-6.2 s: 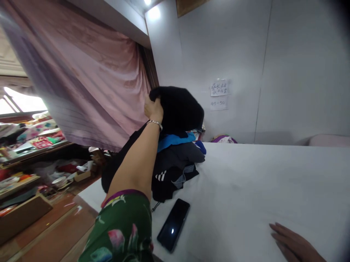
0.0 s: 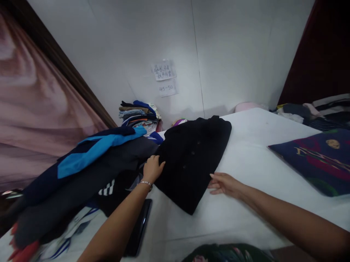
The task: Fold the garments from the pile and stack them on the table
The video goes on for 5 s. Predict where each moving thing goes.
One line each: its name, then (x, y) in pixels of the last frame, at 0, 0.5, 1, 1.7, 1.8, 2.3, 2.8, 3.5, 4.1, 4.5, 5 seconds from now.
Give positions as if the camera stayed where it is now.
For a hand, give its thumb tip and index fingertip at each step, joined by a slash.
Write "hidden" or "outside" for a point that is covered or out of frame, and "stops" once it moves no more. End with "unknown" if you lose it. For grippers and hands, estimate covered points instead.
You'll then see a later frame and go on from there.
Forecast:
black buttoned blazer: (191, 159) (205, 166) (219, 178) (208, 183) (207, 182) (222, 184) (219, 180) (217, 177) (217, 178) (219, 180) (218, 177)
left hand: (162, 161)/(158, 156) (161, 165)/(156, 164) (190, 181)/(187, 178) (178, 188)/(173, 185) (178, 189)/(172, 185) (174, 178)/(173, 182) (177, 156)/(175, 155) (165, 141)/(165, 141) (185, 151)/(179, 148) (191, 158)/(185, 153) (191, 158)/(185, 152)
right hand: (210, 173)/(211, 177) (234, 169)/(232, 171) (264, 186)/(263, 171) (237, 180)/(239, 165) (231, 177)/(233, 161) (285, 170)/(280, 164) (239, 174)/(237, 164) (240, 174)/(237, 165) (240, 172)/(236, 163) (238, 145)/(235, 134) (230, 120)/(231, 119)

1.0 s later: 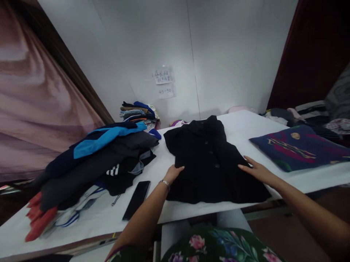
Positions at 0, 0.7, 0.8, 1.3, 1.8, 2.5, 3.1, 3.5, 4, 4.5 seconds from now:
black buttoned blazer: (207, 163) (197, 167) (197, 167) (209, 169) (208, 167) (206, 164) (206, 166) stops
left hand: (183, 165)/(180, 165) (173, 172)/(168, 171) (173, 172)/(168, 171) (169, 164)/(168, 169) (173, 148)/(171, 148) (163, 135)/(162, 135) (180, 145)/(175, 143) (185, 150)/(180, 146) stops
right hand: (240, 166)/(241, 157) (220, 162)/(223, 153) (216, 162)/(219, 150) (259, 156)/(256, 153) (224, 161)/(223, 154) (224, 161)/(223, 155) (224, 160)/(222, 153) (223, 137)/(222, 129) (218, 118)/(219, 117) (243, 134)/(246, 132)

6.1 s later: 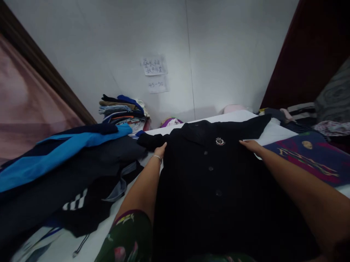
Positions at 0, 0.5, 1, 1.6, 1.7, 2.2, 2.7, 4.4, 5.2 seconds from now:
black buttoned blazer: (209, 182) (203, 177) (204, 180) (208, 179) (208, 180) (208, 181) (208, 178) (205, 172) (205, 190)
left hand: (168, 141)/(168, 147) (161, 137)/(157, 138) (164, 153)/(162, 157) (165, 193)/(159, 190) (163, 196)/(156, 192) (196, 212)/(193, 193) (212, 184)/(207, 169) (211, 185)/(207, 170) (205, 171)/(209, 170)

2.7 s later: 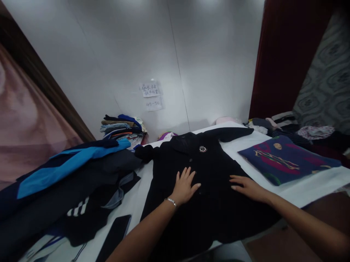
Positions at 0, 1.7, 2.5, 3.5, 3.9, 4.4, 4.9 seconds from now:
black buttoned blazer: (197, 182) (196, 178) (193, 191) (191, 187) (183, 189) (182, 191) (184, 192)
left hand: (200, 186)/(196, 173) (200, 188)/(197, 175) (192, 174)/(197, 173) (173, 109)/(175, 109) (151, 123)/(154, 122) (143, 138)/(148, 135) (143, 154)/(144, 153)
right hand: (231, 187)/(227, 181) (235, 138)/(234, 139) (207, 173)/(201, 164) (225, 187)/(217, 169) (207, 200)/(199, 190) (197, 155)/(197, 146) (191, 157)/(192, 151)

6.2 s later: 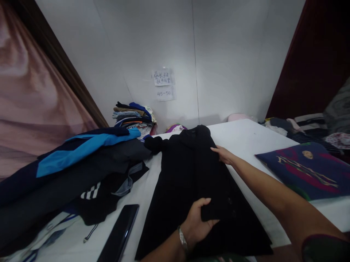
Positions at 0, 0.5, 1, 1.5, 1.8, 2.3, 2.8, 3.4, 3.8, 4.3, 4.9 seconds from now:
black buttoned blazer: (194, 188) (196, 190) (194, 184) (191, 176) (191, 177) (193, 188) (193, 186) (191, 186) (193, 187) (194, 189) (198, 188)
left hand: (209, 198)/(215, 200) (209, 182)/(205, 176) (228, 199)/(221, 181) (228, 198)/(221, 181) (227, 199)/(221, 181) (228, 198)/(221, 181) (226, 197)/(221, 181) (209, 185)/(206, 174) (204, 187)/(207, 175) (205, 189)/(208, 177) (206, 192)/(208, 179)
right hand: (211, 147)/(208, 146) (211, 151)/(209, 146) (204, 138)/(206, 131) (194, 144)/(197, 139) (196, 140)/(199, 138) (201, 149)/(203, 144) (221, 188)/(219, 176) (234, 201)/(229, 187) (218, 193)/(218, 178) (215, 185)/(213, 172) (202, 146)/(205, 138)

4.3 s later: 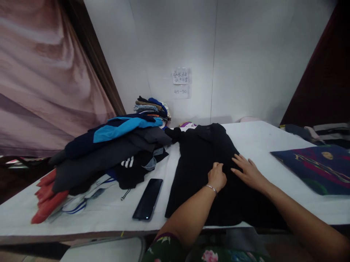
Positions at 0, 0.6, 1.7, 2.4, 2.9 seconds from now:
left hand: (222, 173)/(224, 164) (222, 176)/(224, 165) (193, 146)/(191, 144) (172, 130)/(167, 129) (170, 112)/(168, 111)
right hand: (231, 170)/(229, 159) (219, 137)/(221, 131) (215, 144)/(217, 140) stops

